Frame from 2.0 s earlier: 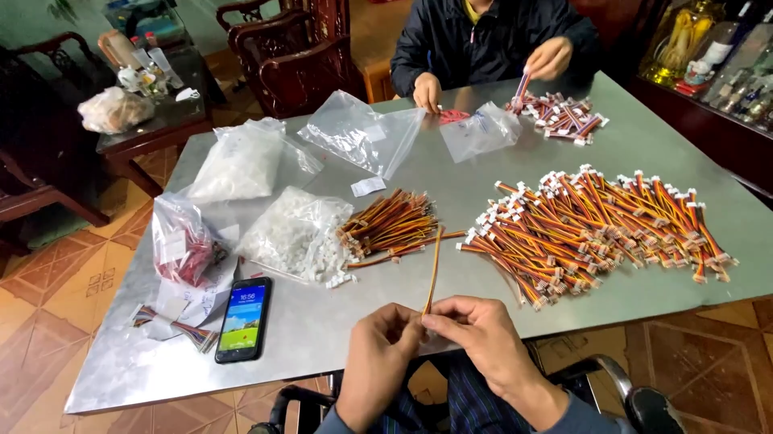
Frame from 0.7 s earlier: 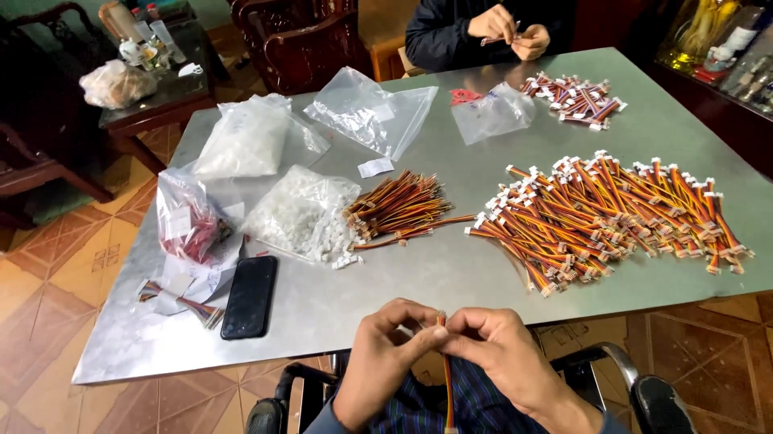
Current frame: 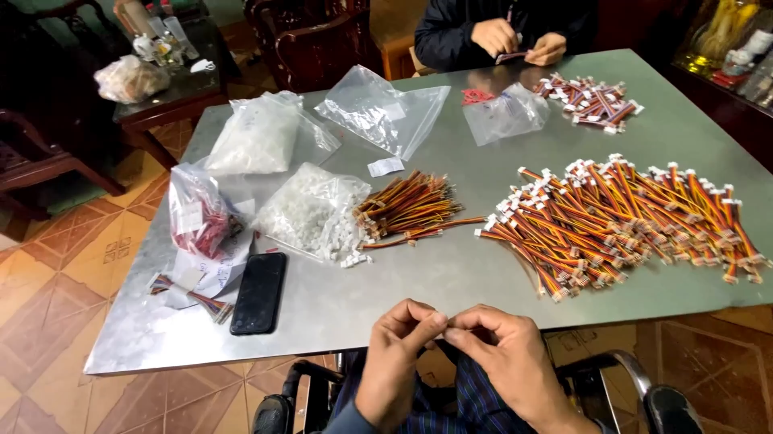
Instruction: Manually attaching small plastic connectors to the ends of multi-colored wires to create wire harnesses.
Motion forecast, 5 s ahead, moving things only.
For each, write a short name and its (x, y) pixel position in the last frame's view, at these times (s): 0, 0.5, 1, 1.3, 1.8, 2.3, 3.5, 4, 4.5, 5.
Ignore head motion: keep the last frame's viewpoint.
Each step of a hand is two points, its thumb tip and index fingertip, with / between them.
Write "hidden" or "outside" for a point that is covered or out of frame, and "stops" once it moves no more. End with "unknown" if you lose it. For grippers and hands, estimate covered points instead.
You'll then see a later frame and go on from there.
red, yellow and brown wire bundle: (454, 338) (498, 331) (489, 326) (477, 320) (501, 329) (472, 316) (473, 328) (470, 324) (471, 325) (464, 323)
small white plastic connector: hidden hidden (412, 284) (435, 297) (439, 299) (443, 302) (455, 315) stops
left hand: (446, 315)/(437, 325) (368, 261)/(370, 250) (411, 287)/(409, 294) (432, 302)/(430, 304) (445, 313)/(452, 305) (437, 296)/(445, 295) (450, 314)/(455, 309) (449, 310)/(452, 309) (448, 312)/(454, 310) (450, 306)/(455, 314)
right hand: (446, 331)/(444, 336) (473, 314)/(473, 323) (458, 304)/(460, 312) (453, 299)/(446, 303) (466, 289)/(462, 299) (462, 307)/(462, 319) (466, 317)/(472, 332) (459, 316)/(460, 328) stops

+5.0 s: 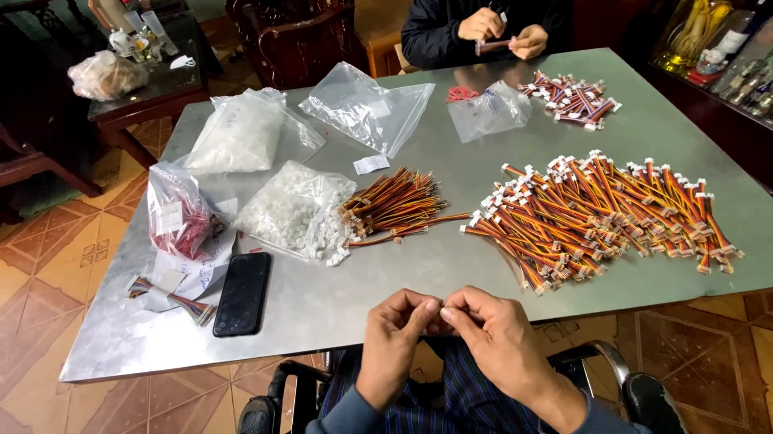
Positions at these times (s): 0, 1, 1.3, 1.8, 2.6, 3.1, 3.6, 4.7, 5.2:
red, yellow and brown wire bundle: hidden hidden hidden (458, 269) (448, 269) (446, 272) (438, 267) (447, 286) (450, 325)
left hand: (436, 303)/(440, 311) (354, 240)/(359, 241) (353, 244)/(365, 236) (434, 304)/(434, 307) (437, 310)/(410, 300) (437, 316)/(412, 307) (435, 315)/(408, 299) (439, 330)/(420, 307) (440, 372)/(434, 346)
right hand: (443, 312)/(443, 323) (466, 268)/(466, 254) (460, 285)/(460, 285) (445, 278)/(447, 296) (441, 291)/(435, 307) (431, 309)/(436, 318) (434, 301)/(431, 313) (435, 309)/(435, 316) (449, 296)/(451, 306)

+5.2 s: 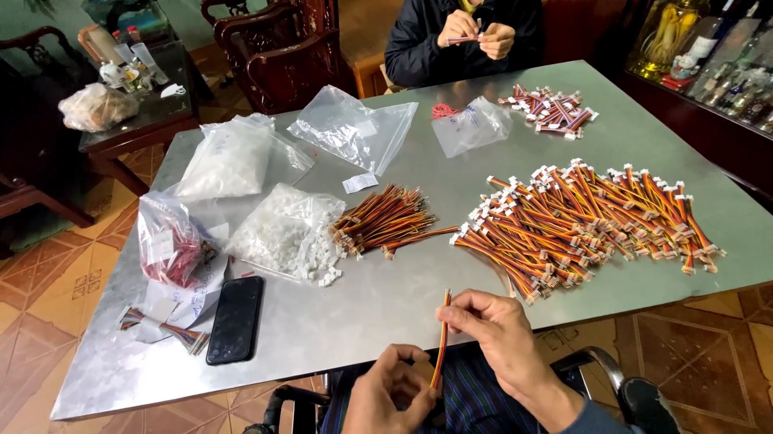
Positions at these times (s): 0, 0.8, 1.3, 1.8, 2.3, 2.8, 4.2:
red, yellow and brown wire bundle: (442, 341) (455, 405) (442, 328) (469, 331) (454, 330) stops
left hand: (435, 390)/(427, 364) (439, 341)/(425, 355) (423, 323)/(415, 309) (360, 257)/(359, 261) (421, 315)/(431, 313) (429, 321)/(437, 321) (430, 322)/(437, 319)
right hand: (439, 313)/(441, 322) (422, 363)/(449, 373) (433, 321)/(430, 327) (444, 314)/(450, 327) (449, 326)/(447, 337) (449, 331)/(450, 348) (453, 332)/(452, 344)

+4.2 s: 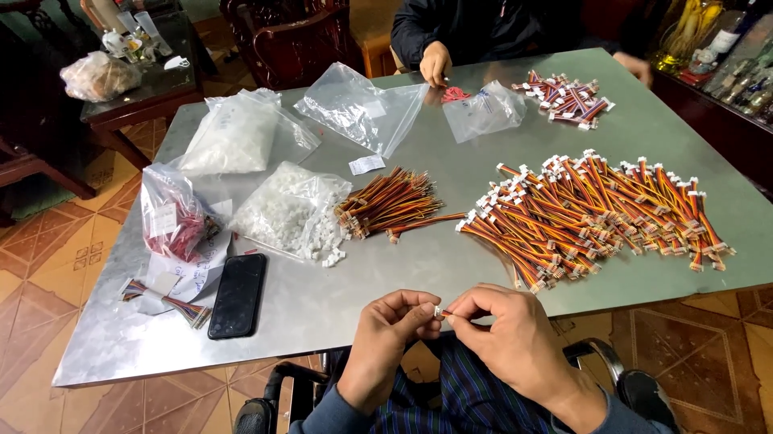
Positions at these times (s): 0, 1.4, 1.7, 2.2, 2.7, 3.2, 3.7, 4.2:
red, yellow and brown wire bundle: (457, 318) (459, 319) (458, 317) (455, 317) (449, 319) (441, 321) (446, 309) hidden
left hand: (434, 305)/(440, 303) (436, 309)/(439, 306) (434, 305)/(438, 304) (435, 306)/(439, 307) (434, 302)/(440, 315) (426, 299)/(432, 314) (431, 292)/(429, 307) (361, 216)/(363, 225)
right hand: (456, 316)/(455, 328) (453, 317)/(457, 327) (449, 312)/(447, 322) (446, 311)/(446, 326) (440, 312)/(443, 324) (438, 319)/(440, 332) (441, 303)/(443, 315) (464, 289)/(468, 285)

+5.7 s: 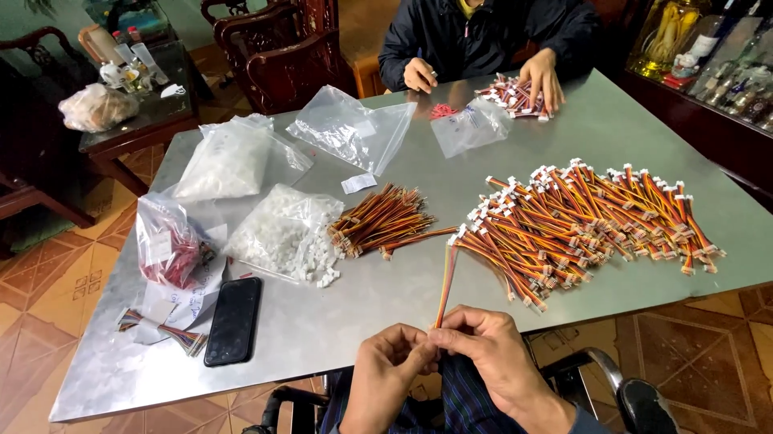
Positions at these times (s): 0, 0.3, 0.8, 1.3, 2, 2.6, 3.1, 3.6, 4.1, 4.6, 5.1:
red, yellow and brown wire bundle: (444, 289) (445, 343) (434, 356) (431, 383) (437, 372) (435, 365) (438, 371) (440, 387) (443, 380) (444, 394) (435, 359)
left hand: (435, 340)/(434, 350) (439, 391)/(433, 398) (442, 372)/(435, 371) (420, 337)/(428, 347) (446, 381)/(438, 389) (442, 363)/(440, 378) (446, 380)/(438, 393) (428, 341)/(426, 351) (426, 333)/(430, 348) (437, 342)/(427, 352) (425, 332)/(413, 347)
right hand: (429, 334)/(435, 340) (443, 322)/(447, 324) (428, 342)/(438, 349) (419, 368)/(437, 374) (431, 344)/(442, 352) (426, 354)/(434, 364) (430, 345)/(437, 358) (425, 354)/(435, 369) (425, 350)/(441, 367) (427, 360)/(444, 372) (426, 352)/(433, 363)

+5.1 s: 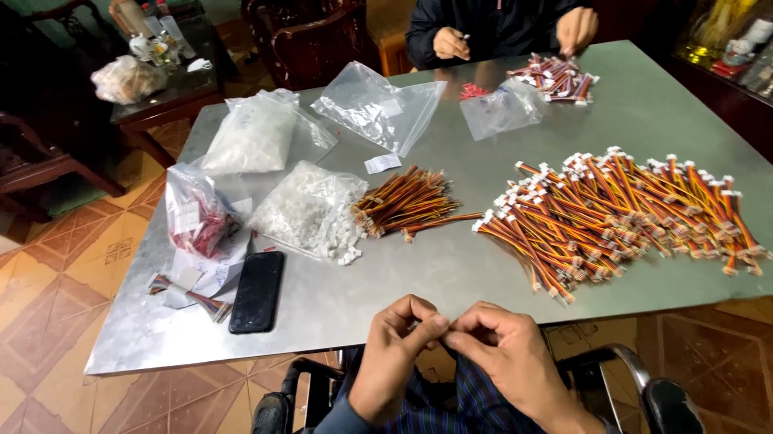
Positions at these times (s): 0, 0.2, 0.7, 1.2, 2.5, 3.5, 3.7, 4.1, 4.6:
red, yellow and brown wire bundle: (457, 342) (452, 330) (484, 335) (481, 328) (473, 331) (467, 329) (466, 327) (464, 324) (461, 323)
small white plastic connector: hidden hidden hidden (414, 275) (451, 323) (448, 321) (448, 322) (446, 317) (441, 313)
left hand: (448, 315)/(435, 329) (443, 312)/(436, 324) (354, 249)/(360, 252) (412, 281)/(415, 274) (447, 316)/(455, 318) (448, 320)/(451, 318) (448, 318)/(453, 318) (444, 315)/(451, 313) (448, 319)/(448, 306)
right hand: (447, 335)/(453, 347) (446, 327)/(447, 338) (462, 315)/(467, 331) (461, 315)/(463, 327) (468, 328)/(470, 343) (460, 324)/(464, 341) (464, 321)/(465, 336) (457, 320)/(458, 332) (453, 324)/(456, 332)

